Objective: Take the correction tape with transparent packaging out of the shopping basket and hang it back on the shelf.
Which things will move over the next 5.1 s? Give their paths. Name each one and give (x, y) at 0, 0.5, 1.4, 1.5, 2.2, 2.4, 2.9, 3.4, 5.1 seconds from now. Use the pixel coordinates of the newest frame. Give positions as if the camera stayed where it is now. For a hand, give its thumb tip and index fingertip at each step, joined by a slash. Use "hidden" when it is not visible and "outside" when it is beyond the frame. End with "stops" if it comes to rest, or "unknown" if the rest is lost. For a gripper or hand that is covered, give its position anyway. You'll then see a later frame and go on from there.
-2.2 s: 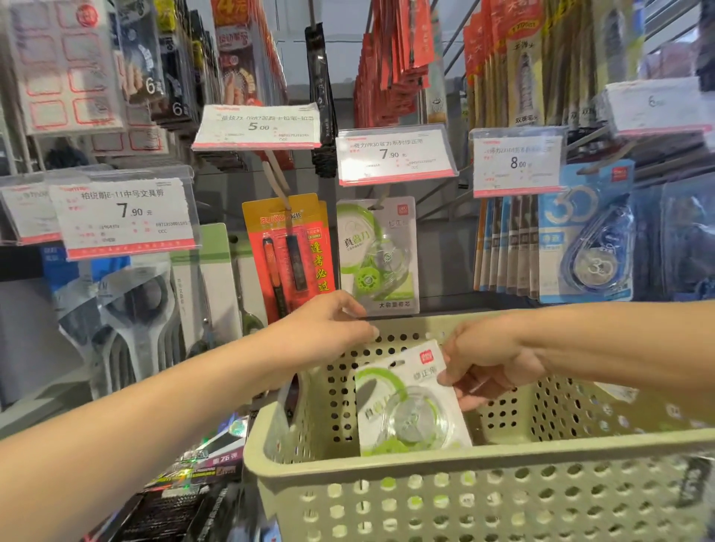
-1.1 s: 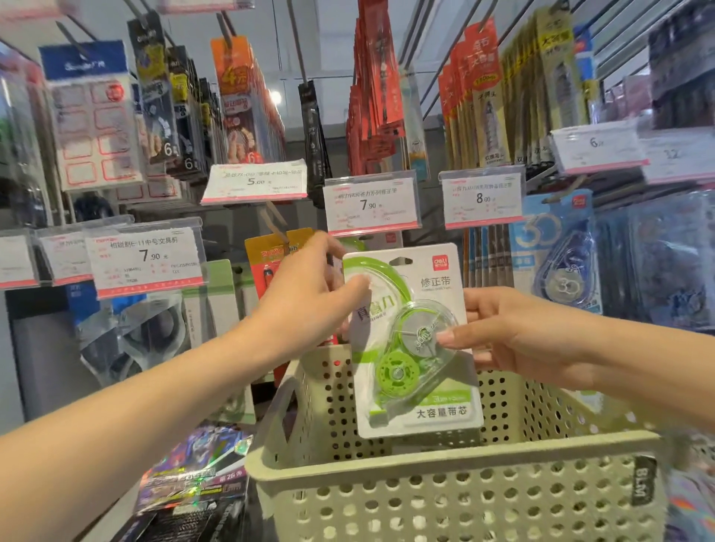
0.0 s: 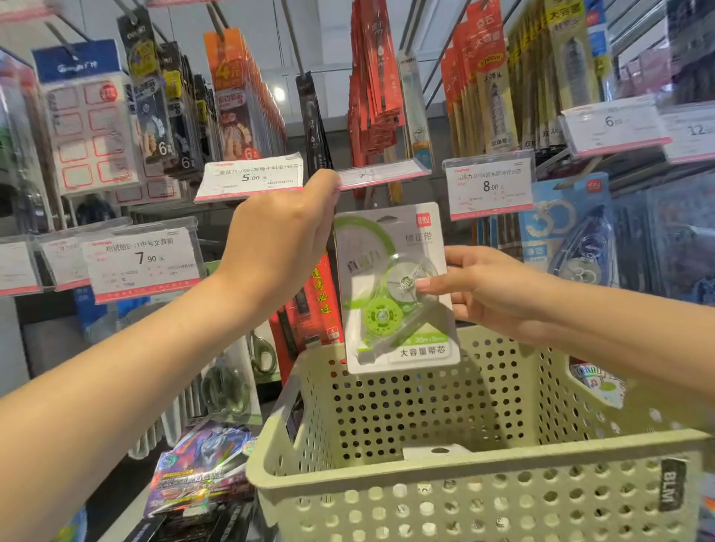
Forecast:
green correction tape pack: (395, 288) (385, 270) (378, 279) (377, 278) (367, 274) stops
beige 40m correction tape pack: (436, 453) (436, 453) (436, 453) (436, 453) (436, 453) (436, 453) (437, 462) (440, 442) (347, 343)
7.90 price tag: (378, 174) (375, 177) (376, 190) (376, 190) (372, 196) stops
left hand: (332, 188)/(324, 196) (333, 192)/(323, 196) (333, 216)/(325, 216) (333, 218)/(325, 217) (380, 313)/(358, 303) (400, 364)/(386, 349) (405, 414)/(396, 413) (409, 413)/(404, 401) (365, 312)/(368, 301)
right hand: (413, 290)/(396, 268) (403, 271)/(382, 249) (391, 283)/(384, 263) (387, 282)/(383, 261) (409, 314)/(410, 276) (432, 393)/(429, 396) (443, 449)/(422, 430) (432, 405)/(428, 409) unknown

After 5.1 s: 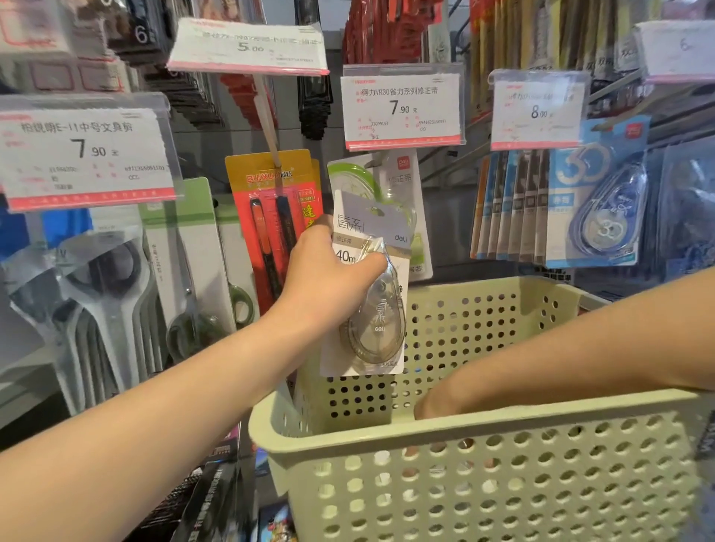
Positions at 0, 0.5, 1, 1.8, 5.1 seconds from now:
beige 40m correction tape pack: (368, 286) (370, 293) (368, 290) (410, 290) (580, 215)
grey and white correction tape pack: hidden hidden (427, 378) (502, 328) (470, 220)
8.00 price tag: (537, 111) (537, 111) (537, 111) (537, 111) (617, 81)
left hand: (376, 256)/(379, 242) (374, 255)/(376, 247) (367, 254)/(367, 249) (403, 238)/(401, 232) (517, 129)/(534, 147)

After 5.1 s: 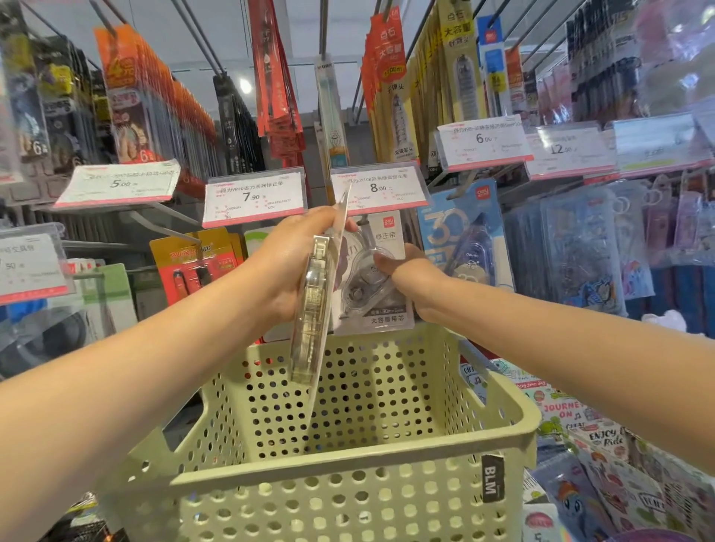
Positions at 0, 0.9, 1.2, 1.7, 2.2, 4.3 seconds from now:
beige 40m correction tape pack: (321, 300) (360, 308) (369, 305) (412, 290) (405, 302) (371, 280)
grey and white correction tape pack: (374, 274) hidden hidden (340, 285) (340, 285) hidden
left hand: (348, 214)/(357, 229) (344, 220)/(365, 229) (344, 221)/(367, 227) (346, 213)/(344, 213) (346, 187)/(337, 188) (345, 204)/(339, 203)
right hand: (372, 252)/(389, 252) (350, 291)/(351, 272) (364, 320)/(361, 293) (438, 282)/(422, 277) (420, 284)/(406, 276) (391, 282)/(390, 277)

